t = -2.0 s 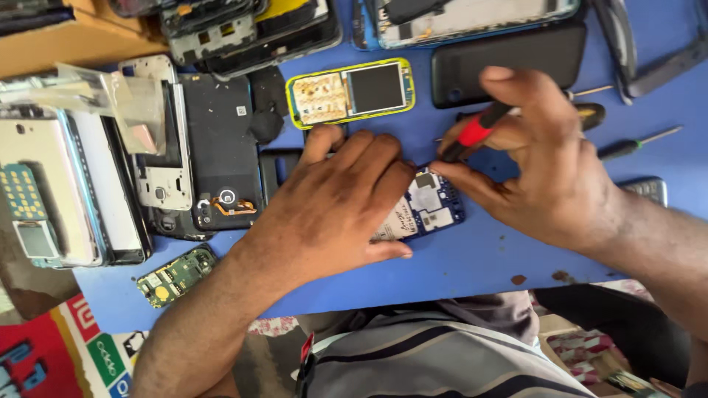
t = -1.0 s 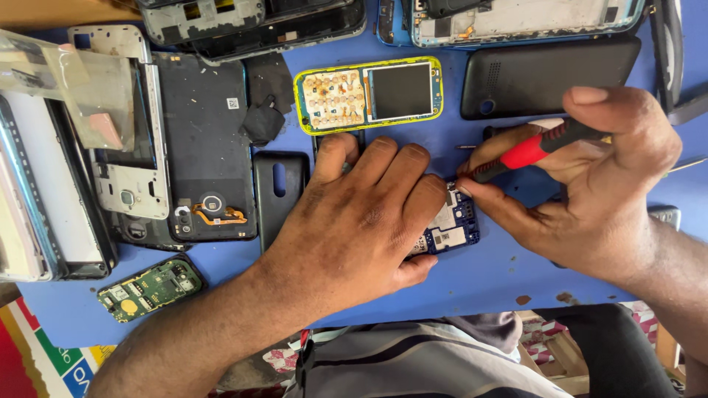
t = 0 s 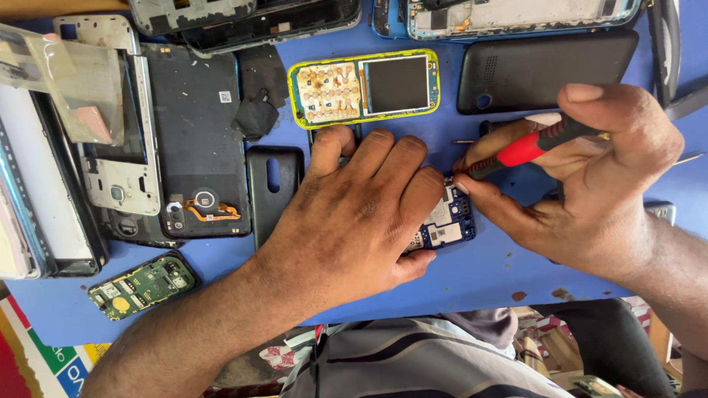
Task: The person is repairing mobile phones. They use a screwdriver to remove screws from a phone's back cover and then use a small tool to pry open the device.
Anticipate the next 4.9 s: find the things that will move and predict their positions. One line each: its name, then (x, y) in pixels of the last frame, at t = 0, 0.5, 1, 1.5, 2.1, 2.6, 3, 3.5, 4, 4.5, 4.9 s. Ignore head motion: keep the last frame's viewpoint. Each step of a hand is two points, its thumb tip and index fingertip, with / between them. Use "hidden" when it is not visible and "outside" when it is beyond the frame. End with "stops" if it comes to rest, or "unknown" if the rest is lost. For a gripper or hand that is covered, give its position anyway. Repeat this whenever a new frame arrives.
red and black screwdriver: (522, 150) (520, 151) (520, 142) (516, 135) (544, 159) (486, 227) (473, 222) (479, 210) (481, 208) (478, 209) (474, 212)
opened blue phone body: (410, 219) (410, 220) (409, 218) (405, 220) (390, 232) (377, 231) (376, 230) (374, 229) stops
left hand: (424, 257)/(418, 191) (425, 257)/(418, 190) (423, 255)/(418, 186) (421, 256)/(412, 192) (388, 252)/(400, 221) (371, 243)/(378, 231) (366, 244)/(379, 226) (370, 237)/(383, 222) (379, 234)/(377, 228) stops
right hand: (470, 185)/(510, 117) (470, 181)/(543, 106) (475, 171)/(491, 142) (475, 173)/(489, 149) (486, 207)/(500, 147) (465, 259)/(461, 229) (437, 243)/(470, 201) (452, 242)/(445, 210) (483, 220)/(456, 217) (477, 233)/(452, 218) (440, 244)/(456, 212)

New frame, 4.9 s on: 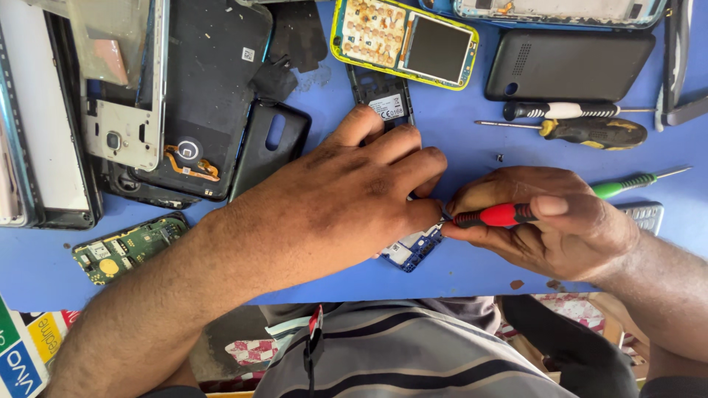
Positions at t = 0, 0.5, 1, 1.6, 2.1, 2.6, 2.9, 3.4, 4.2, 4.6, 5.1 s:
red and black screwdriver: (499, 216) (494, 216) (490, 221) (486, 221) (487, 219) (487, 218) (491, 225) (489, 231) (520, 217) (511, 223) (507, 222)
opened blue phone body: (392, 218) (391, 217) (389, 217) (387, 217) (386, 214) (380, 206) (378, 202) stops
right hand: (458, 245)/(481, 214) (450, 241)/(481, 219) (445, 241)/(486, 218) (439, 239)/(483, 209) (438, 236)/(470, 221) (436, 233)/(479, 211) (435, 235)/(465, 221) (438, 243)/(456, 220) (595, 183)/(481, 229) (523, 257)/(478, 227) (492, 263)/(465, 217)

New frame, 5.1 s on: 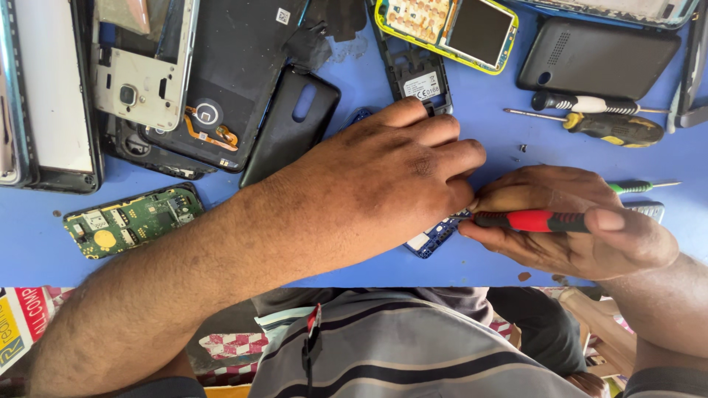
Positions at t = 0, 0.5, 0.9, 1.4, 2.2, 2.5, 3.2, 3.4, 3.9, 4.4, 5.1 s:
red and black screwdriver: (531, 221) (592, 237) (677, 199) (673, 195) (640, 218) (579, 208) (564, 169) (555, 167) (559, 168) (566, 166) (578, 159)
opened blue phone body: (407, 189) (413, 194) (398, 199) (416, 228) (420, 245) (425, 245) (439, 241) (437, 238) (435, 236) (435, 233) (433, 227)
left hand: (434, 214)/(435, 210) (426, 223)/(436, 210) (430, 241)/(418, 238) (447, 232)/(445, 223) (456, 218)/(450, 213) (461, 210)/(454, 205) (455, 196)/(456, 190) (452, 194)/(452, 189) (455, 187)/(449, 185) (457, 182)/(452, 183) (457, 179)/(456, 174)
right hand: (518, 260)/(484, 215) (502, 248)/(514, 213) (562, 189)/(582, 175) (552, 192)/(596, 169) (539, 244)/(581, 217) (526, 222)/(561, 204) (511, 191)/(530, 169) (506, 192)/(529, 167) (504, 187)/(526, 164) (498, 205)/(523, 172) (503, 193)/(526, 164)

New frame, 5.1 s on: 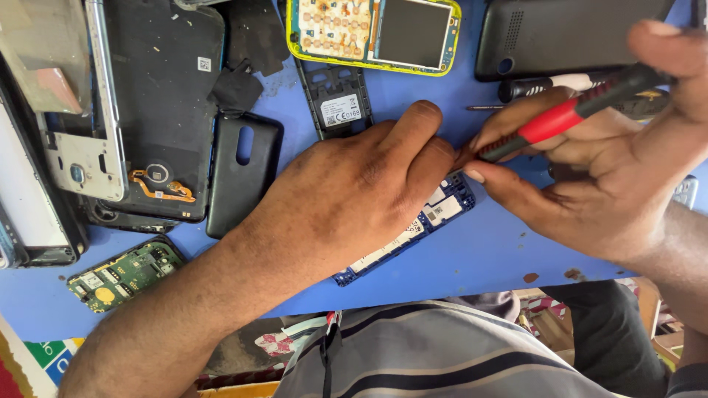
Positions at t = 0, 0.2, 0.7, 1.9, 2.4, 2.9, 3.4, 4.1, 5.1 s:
red and black screwdriver: (550, 123) (578, 124) (577, 148) (567, 149) (556, 153) (542, 147) (537, 149) (536, 156) (529, 160)
left hand: (418, 170)/(413, 166) (410, 178)/(412, 166) (409, 191)/(410, 166) (418, 260)/(411, 186) (414, 262)/(414, 183) (415, 260)/(417, 185) (416, 254)/(419, 192) (416, 254)/(418, 191) (414, 260)/(417, 189)
right hand: (477, 174)/(491, 140) (491, 169)/(503, 142) (495, 188)/(502, 164) (605, 116)/(511, 169) (594, 129)/(511, 167) (489, 179)/(532, 115) (480, 185)/(497, 140) (477, 184)/(516, 132) (470, 192)/(489, 151)

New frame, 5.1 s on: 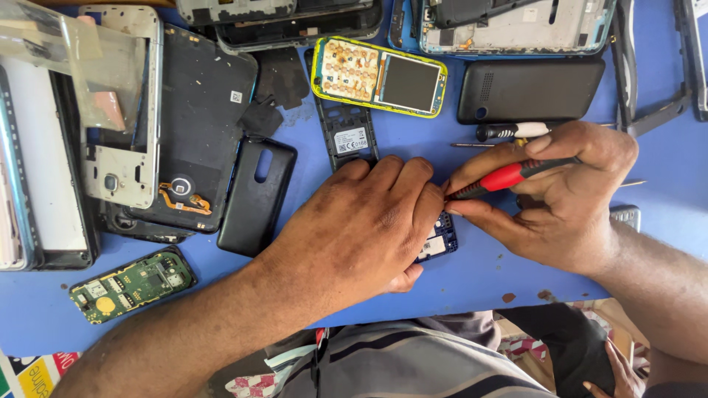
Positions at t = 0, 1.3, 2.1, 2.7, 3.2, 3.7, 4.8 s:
red and black screwdriver: (503, 177) (504, 171) (502, 162) (499, 158) (503, 153) (506, 153) (513, 161)
left hand: (405, 265)/(411, 200) (389, 254)/(394, 205) (395, 262)/(398, 202) (399, 266)/(399, 197) (397, 260)/(401, 195) stops
right hand: (454, 204)/(472, 169) (455, 200)/(465, 173) (457, 196)/(473, 152) (456, 194)/(470, 150) (463, 190)/(478, 133) (467, 193)/(528, 95) (463, 184)/(531, 108)

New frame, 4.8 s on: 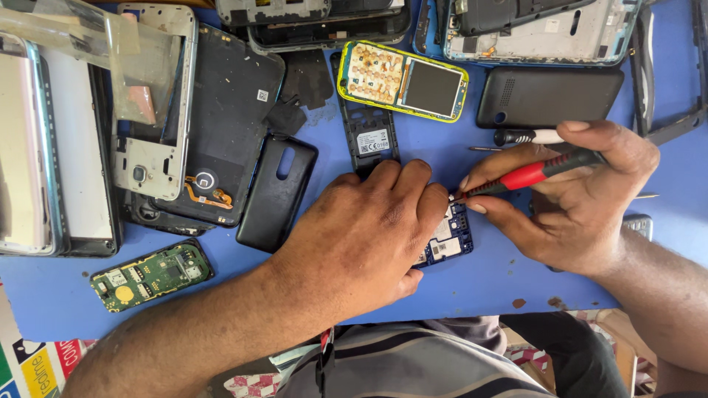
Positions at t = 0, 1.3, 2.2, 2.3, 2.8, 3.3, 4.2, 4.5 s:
red and black screwdriver: (523, 176) (515, 155) (515, 179) (528, 170) (531, 168) (522, 168) stops
left hand: (409, 268)/(412, 209) (403, 258)/(410, 204) (404, 253)/(408, 205) (406, 246)/(409, 205) (405, 248)/(410, 205) (403, 258)/(410, 204) stops
right hand: (472, 196)/(544, 125) (462, 185)/(475, 163) (464, 203)/(484, 182) (475, 199)/(493, 175) (478, 183)/(498, 154) (471, 189)/(488, 156) (469, 185)/(473, 180) (467, 187)/(474, 177)

